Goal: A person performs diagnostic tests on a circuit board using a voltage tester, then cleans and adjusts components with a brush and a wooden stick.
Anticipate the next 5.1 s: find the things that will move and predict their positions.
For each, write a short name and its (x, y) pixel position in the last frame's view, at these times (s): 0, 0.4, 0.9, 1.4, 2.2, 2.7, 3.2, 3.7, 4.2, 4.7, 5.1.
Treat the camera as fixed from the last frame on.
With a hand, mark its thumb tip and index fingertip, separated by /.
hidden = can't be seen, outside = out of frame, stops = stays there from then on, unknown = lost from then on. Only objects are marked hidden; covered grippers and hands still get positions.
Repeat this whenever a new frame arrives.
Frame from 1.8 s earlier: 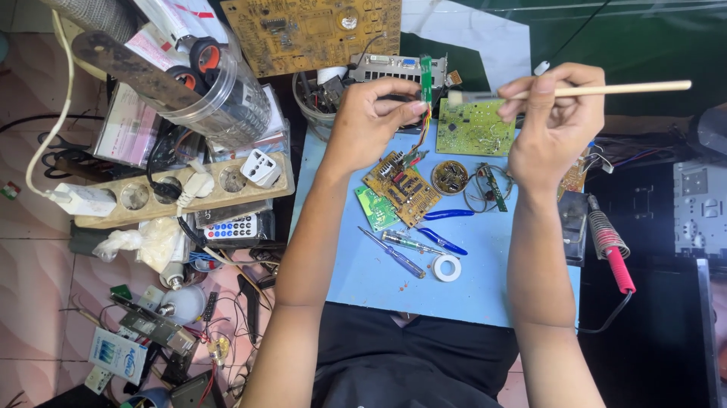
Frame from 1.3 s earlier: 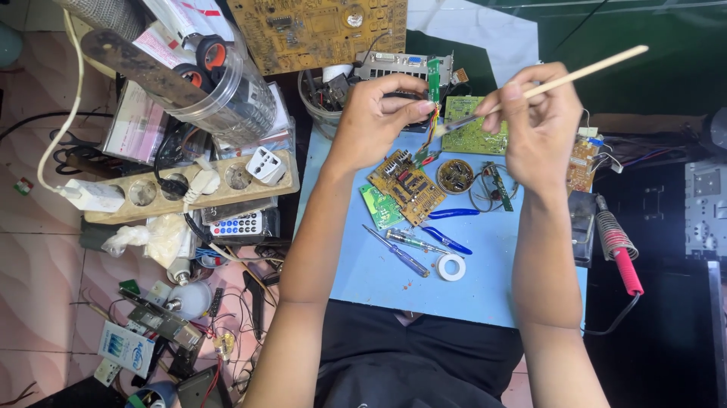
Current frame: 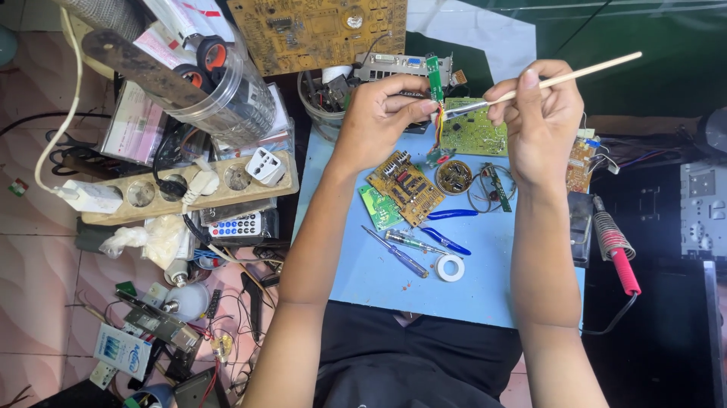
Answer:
long wooden-handled paintbrush: (540, 85) (557, 84) (538, 88) (535, 87) (532, 89) (545, 98) (527, 105) (504, 107) (537, 105) (504, 107) (539, 103)
right hand: (526, 71)/(524, 76) (545, 67)/(544, 72) (520, 74)/(513, 78) (526, 73)/(521, 78) (513, 79)/(508, 79) (518, 86)/(518, 85) (498, 97)/(492, 92) (471, 104)/(468, 100) (505, 92)/(498, 90) (472, 101)/(469, 98) (506, 91)/(500, 91)

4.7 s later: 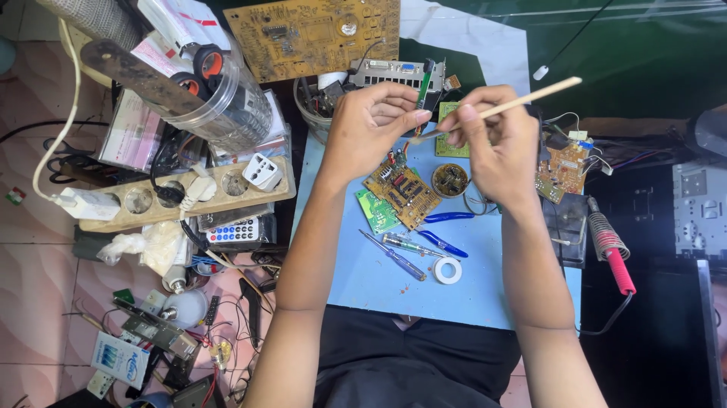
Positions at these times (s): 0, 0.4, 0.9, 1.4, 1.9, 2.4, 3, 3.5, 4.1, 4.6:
long wooden-handled paintbrush: (495, 111) (529, 108) (509, 109) (502, 110) (476, 122) (475, 132) (485, 129) (494, 117) (507, 114) (475, 137)
narrow green circuit board with coloured wires: (424, 88) (431, 92) (423, 90) (429, 91) (424, 87) (426, 109) (441, 95) (451, 86) (470, 85) (450, 92)
left hand: (425, 113)/(418, 99) (425, 122)/(422, 107) (426, 116)/(420, 100) (429, 119)/(422, 103) (427, 117)/(424, 96) (423, 110)/(427, 92) (425, 123)/(434, 89) (421, 112)/(424, 83) (443, 119)/(443, 104) (428, 97)/(433, 99)
right hand: (464, 105)/(461, 103) (496, 95)/(490, 96) (479, 100)/(473, 102) (468, 106)/(466, 108) (424, 142)/(433, 121) (433, 124)/(430, 123) (440, 122)/(438, 119) (437, 117)/(434, 110) (452, 107)/(452, 103) (430, 118)/(431, 105)

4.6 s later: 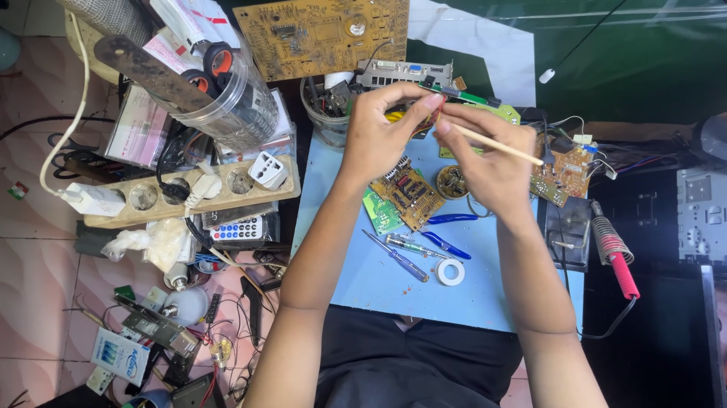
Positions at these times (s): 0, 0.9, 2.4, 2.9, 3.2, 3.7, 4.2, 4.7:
long wooden-handled paintbrush: (483, 139) (501, 137) (503, 110) (484, 112) (487, 114) (528, 102) (518, 98) (528, 97)
narrow green circuit board with coloured wires: (459, 94) (452, 134) (434, 161) (433, 163) (432, 162) (435, 178) stops
left hand: (437, 99)/(442, 101) (441, 130)/(450, 127) (420, 162)/(415, 171) (422, 169)/(416, 170) (424, 172)/(413, 172) (426, 164)/(419, 177) stops
right hand: (438, 120)/(440, 106) (451, 158)/(455, 135) (473, 126)/(469, 122) (463, 126)/(457, 117) (464, 130)/(457, 117) (490, 116)/(484, 106) stops

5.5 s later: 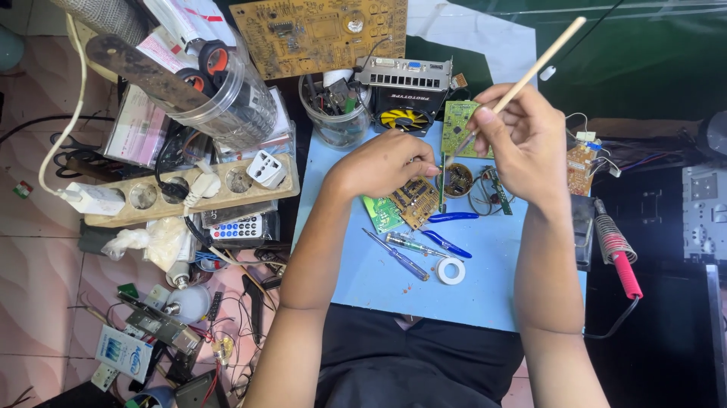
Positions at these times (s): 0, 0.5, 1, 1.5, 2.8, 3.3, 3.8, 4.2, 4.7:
long wooden-handled paintbrush: (518, 88) (516, 93) (512, 96) (510, 98) (531, 93) (546, 84) (553, 78) (577, 69) (575, 68)
narrow green circuit board with coloured wires: (443, 181) (438, 181) (434, 177) (432, 178) (436, 167) (449, 152) (460, 148) (473, 136) (477, 141)
left hand: (432, 167)/(429, 180) (428, 164)/(425, 177) (421, 160)/(421, 174) (422, 160)/(422, 174) (422, 169)/(429, 168) (443, 146)/(450, 144) (449, 144)/(452, 146) (459, 132)/(460, 139) (459, 135)/(459, 145)
right hand: (483, 110)/(479, 99) (485, 109)/(477, 99) (486, 111)/(475, 99) (483, 116)/(472, 104) (496, 103)/(490, 102) (509, 86)/(513, 98) (523, 78)/(523, 89) (550, 68)/(542, 77) (544, 68)/(537, 82)

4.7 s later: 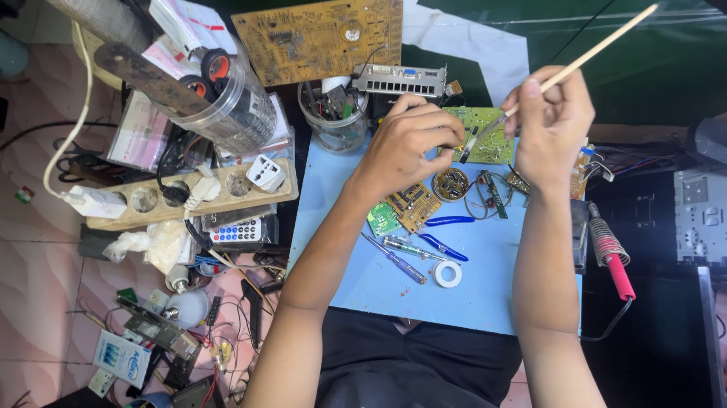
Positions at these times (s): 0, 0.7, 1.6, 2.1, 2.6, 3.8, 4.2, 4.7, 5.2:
long wooden-handled paintbrush: (561, 75) (558, 82) (543, 86) (561, 86) (558, 97) (550, 88) (547, 88) (571, 110) (544, 123)
narrow green circuit board with coloured wires: (469, 145) (457, 143) (449, 144) (447, 141) (447, 139) (451, 139) (449, 143) (440, 153) (435, 150)
left hand: (452, 140)/(452, 150) (439, 150)/(441, 150) (433, 145)/(437, 147) (430, 144)/(436, 144) (431, 142)/(436, 139) (442, 141)/(431, 145) (439, 147)/(431, 150) (433, 152)/(427, 153) (429, 149)/(422, 150)
right hand: (532, 75)/(526, 89) (530, 80)/(515, 80) (514, 89)/(502, 88) (530, 89)/(514, 87) (523, 102)/(506, 94) (518, 88)/(508, 97) (517, 88)/(506, 99) (529, 115)/(521, 113) (504, 118)/(497, 124)

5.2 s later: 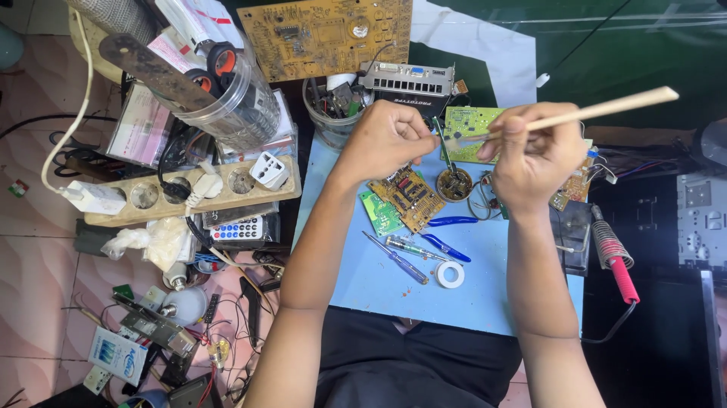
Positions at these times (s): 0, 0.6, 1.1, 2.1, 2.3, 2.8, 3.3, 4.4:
long wooden-handled paintbrush: (559, 120) (545, 119) (544, 116) (551, 97) (567, 92) (593, 87) (566, 83) (598, 93)
narrow green circuit board with coloured wires: (444, 146) (443, 159) (441, 150) (460, 163) (470, 163) (477, 152) (468, 139) (484, 133)
left hand: (437, 145)/(431, 146) (436, 158)/(432, 160) (432, 150)/(429, 150) (447, 159)/(447, 155) (459, 165)/(452, 163) (471, 151)/(451, 160) (468, 141)/(448, 158) (467, 138)/(456, 137)
right hand: (518, 115)/(510, 121) (509, 108)/(501, 118) (512, 108)/(504, 120) (525, 91)/(510, 107) (543, 87)/(527, 101) (570, 76)/(552, 93) (549, 73)/(539, 90) (594, 77)/(573, 98)

